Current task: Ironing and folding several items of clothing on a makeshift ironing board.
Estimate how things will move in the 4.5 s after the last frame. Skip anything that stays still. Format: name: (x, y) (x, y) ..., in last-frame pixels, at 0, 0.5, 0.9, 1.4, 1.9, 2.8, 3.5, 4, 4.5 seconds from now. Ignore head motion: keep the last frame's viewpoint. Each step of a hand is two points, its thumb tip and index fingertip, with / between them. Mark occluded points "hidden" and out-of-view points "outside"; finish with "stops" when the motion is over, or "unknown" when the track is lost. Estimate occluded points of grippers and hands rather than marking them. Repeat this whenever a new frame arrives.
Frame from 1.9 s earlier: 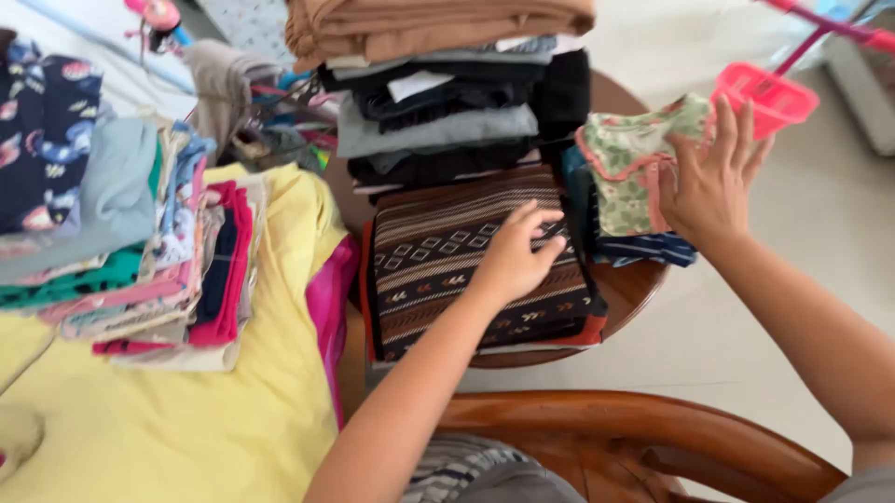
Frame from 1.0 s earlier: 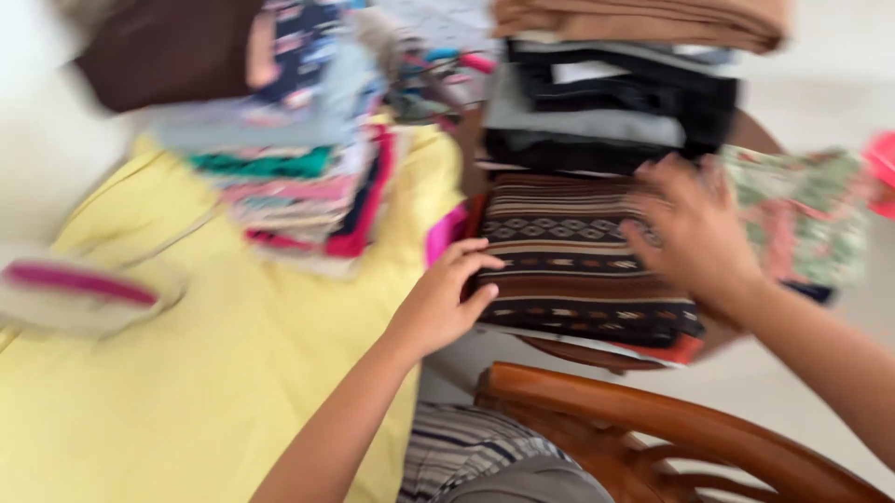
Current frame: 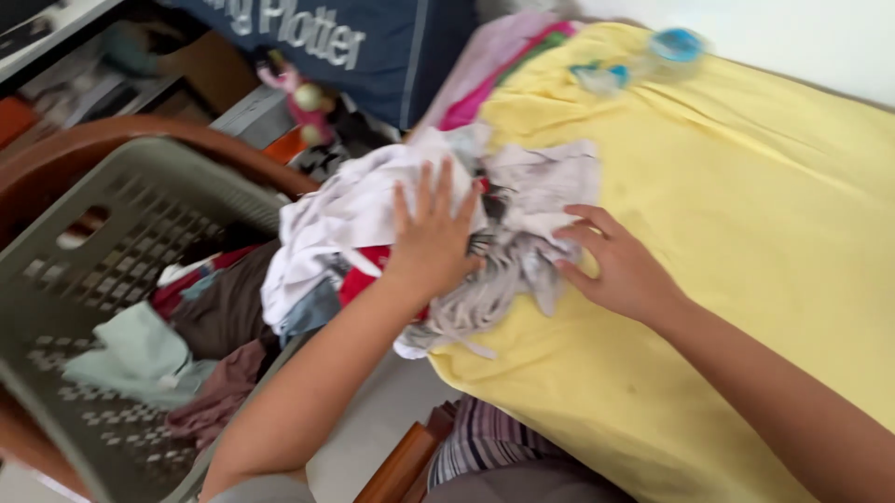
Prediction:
white garment: (366, 203) (369, 131) (400, 132) (387, 167) (407, 203) stops
black patterned shorts: (487, 231) (487, 231) (487, 231) (609, 178) (685, 222) (576, 196) (604, 168) stops
red T-shirt: (366, 272) (366, 272) (388, 244) (635, 113) (701, 144) (813, 198) (876, 238) outside (884, 218)
left hand: (485, 267)/(474, 182) (360, 119)/(359, 134) (396, 101)/(399, 112) (399, 127)/(401, 130) (618, 217)/(603, 152) (535, 212)/(580, 154) (862, 271)/(882, 158) outside (853, 184)/(851, 178)
right hand: (559, 265)/(556, 240) (490, 250)/(479, 187) (427, 268)/(385, 234) (655, 134)/(649, 110) (694, 189)/(738, 150) (859, 183)/(841, 166) outside outside (846, 258)/(881, 236)

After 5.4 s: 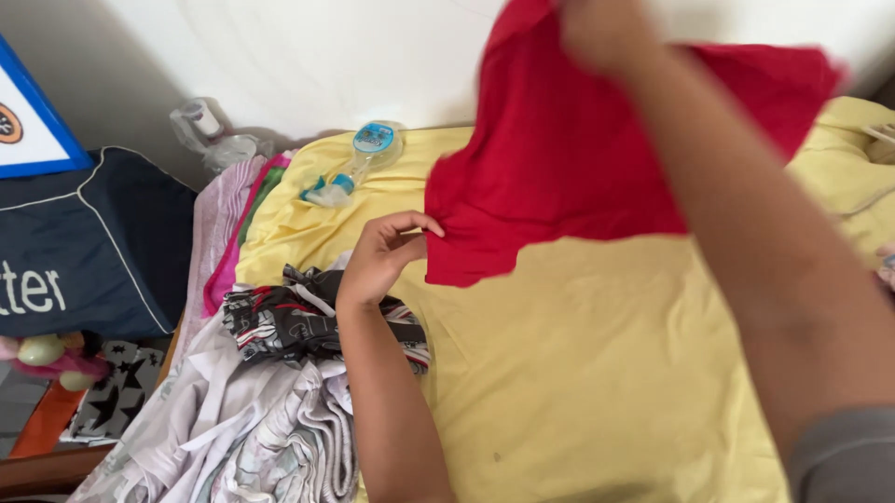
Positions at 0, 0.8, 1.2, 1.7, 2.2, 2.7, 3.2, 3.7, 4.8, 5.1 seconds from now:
red T-shirt: (587, 154) (561, 203) (559, 175) (559, 170) (580, 238) (549, 216) (553, 212) (529, 169) (552, 245) (552, 246)
left hand: (429, 244)/(441, 233) (452, 228)/(452, 218) (430, 181)/(426, 163) (418, 153)/(421, 138) (346, 172)/(358, 164) (342, 136)/(359, 104) (354, 128)/(372, 104) (413, 228)/(397, 221) (440, 355)/(439, 357) (454, 262)/(431, 270)

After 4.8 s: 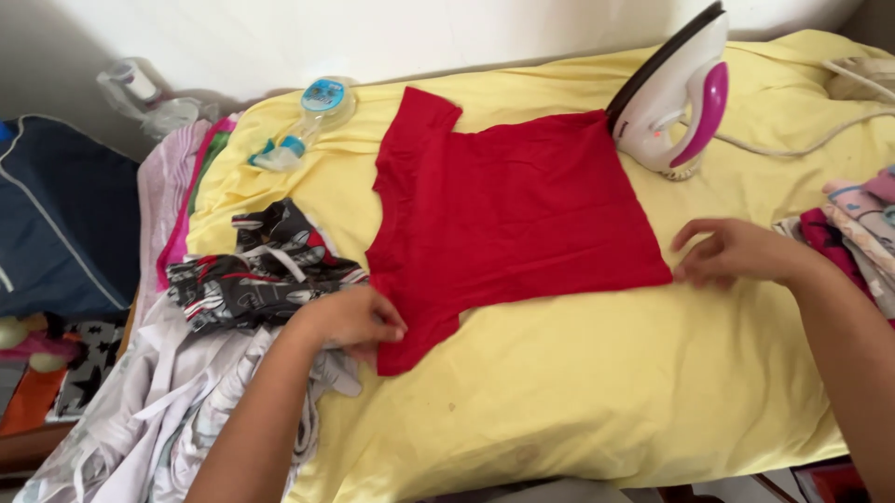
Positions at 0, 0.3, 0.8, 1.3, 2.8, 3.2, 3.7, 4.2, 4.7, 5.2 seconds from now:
red T-shirt: (510, 212) (510, 213) (505, 235) (504, 227) (481, 209) (480, 199) (503, 217) stops
white and magenta iron: (674, 101) (674, 101) (700, 91) (691, 97) stops
left hand: (400, 330)/(401, 331) (410, 235)/(389, 245) (390, 177)/(377, 180) (379, 172)/(359, 176) (347, 156)/(335, 149) (426, 277)/(402, 278) (420, 367)/(417, 345) (387, 250)/(375, 252) (377, 255)/(370, 245) (462, 366)/(450, 360)
right hand: (685, 260)/(678, 242) (666, 159)/(714, 129) (696, 129)/(729, 117) (687, 134)/(731, 104) (556, 136)/(572, 104) (623, 238)/(637, 253) (657, 267)/(671, 235) (636, 271)/(657, 228) (639, 270)/(652, 244) (648, 268)/(651, 252)

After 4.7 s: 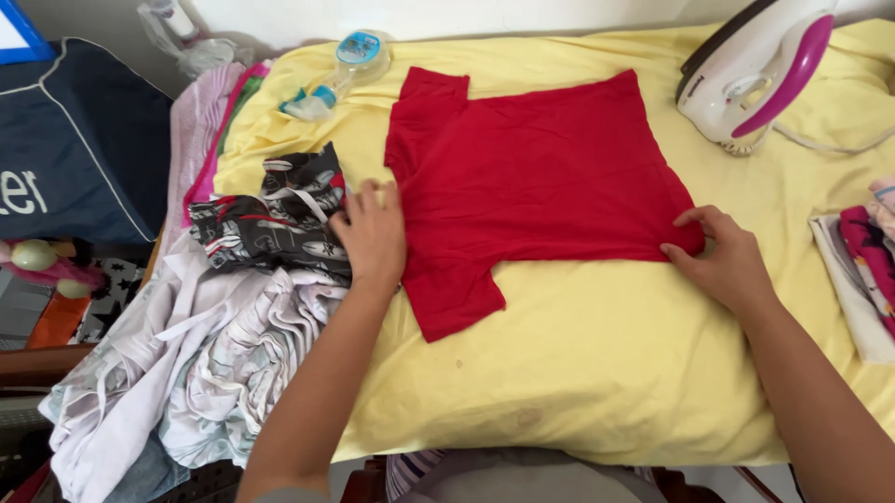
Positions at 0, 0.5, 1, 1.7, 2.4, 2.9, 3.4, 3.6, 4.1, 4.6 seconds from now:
red T-shirt: (529, 179) (529, 187) (526, 192) (516, 180) (506, 176) (508, 165) (514, 169) (512, 168) (509, 178) (509, 178)
left hand: (401, 211)/(395, 200) (476, 327)/(464, 320) (412, 223)/(397, 209) (395, 108)/(386, 109) (384, 160)/(375, 153) (396, 154)/(379, 148) (389, 151)/(380, 153) (386, 151)/(382, 150) (466, 147)/(456, 128) (435, 165)/(421, 139)
right hand: (667, 252)/(685, 226) (676, 251)/(682, 235) (684, 257)/(692, 223) (615, 78)/(621, 80) (584, 103)/(588, 97) (451, 70)/(454, 69) (418, 51)/(425, 51) (416, 55)/(420, 52) (509, 190)/(491, 149) (612, 224)/(610, 178)

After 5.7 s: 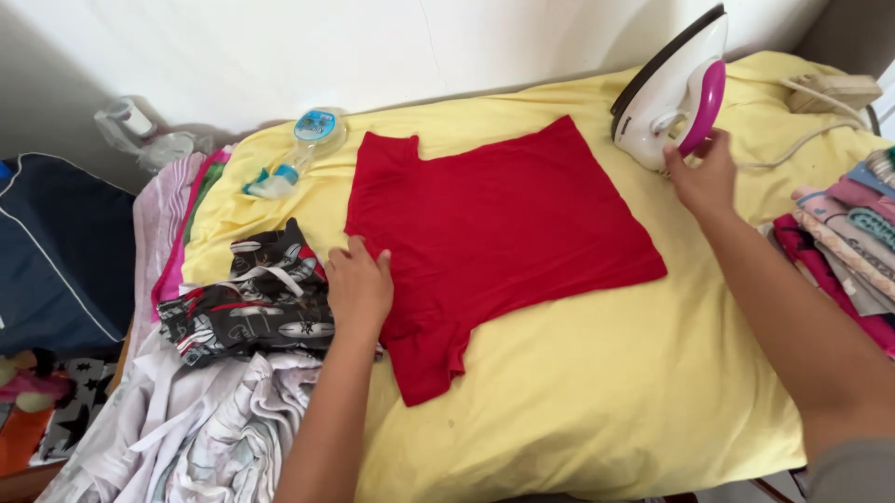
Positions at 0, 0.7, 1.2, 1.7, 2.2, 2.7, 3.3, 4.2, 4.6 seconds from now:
white and magenta iron: (671, 98) (588, 221) (617, 273) (510, 275) (455, 173) (478, 250) (427, 163) (564, 139) (587, 213)
left hand: (392, 258)/(368, 248) (382, 260)/(366, 258) (375, 271)/(376, 255) (380, 303)/(375, 269) (385, 310)/(363, 272) (370, 283)/(352, 270) (368, 284)/(358, 279) (433, 265)/(404, 230) (422, 264)/(393, 232)
right hand: (668, 152)/(710, 138) (568, 221)/(610, 201) (608, 278)/(639, 248) (493, 285)/(526, 247) (424, 175)/(464, 148) (469, 265)/(487, 227) (392, 161)/(428, 134) (540, 125)/(585, 120) (571, 214)/(597, 194)

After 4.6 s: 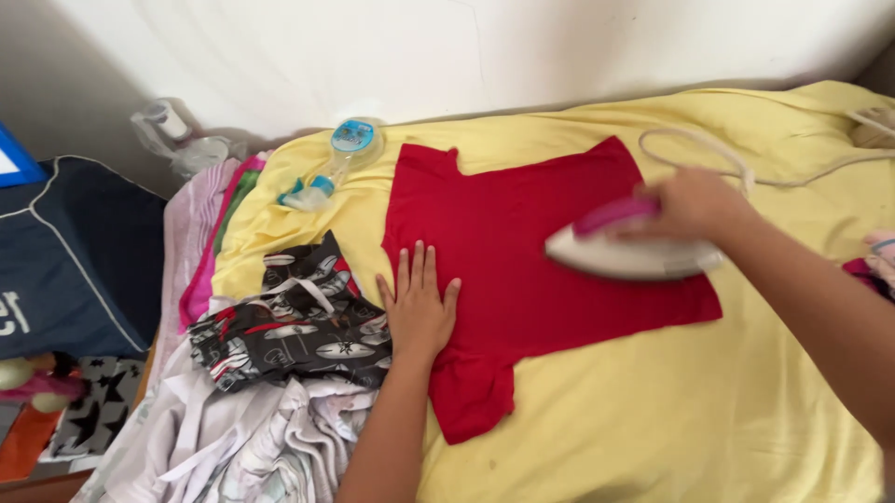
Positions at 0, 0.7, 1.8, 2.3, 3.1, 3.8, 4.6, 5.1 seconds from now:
white and magenta iron: (632, 242) (528, 195) (470, 185) (525, 366) (634, 280) (642, 219) (755, 129) (754, 137)
left hand: (456, 285)/(428, 251) (445, 281)/(414, 250) (384, 267)/(372, 248) (394, 264)/(395, 251) (470, 291)/(470, 275) (482, 303)/(458, 265) (481, 302)/(458, 264) (446, 433)/(478, 371)
right hand: (617, 243)/(643, 223) (513, 196)/(542, 166) (442, 183)/(483, 161) (511, 373)/(532, 322) (607, 265)/(645, 253) (621, 206)/(670, 193) (753, 164)/(767, 159) (753, 228)/(812, 191)

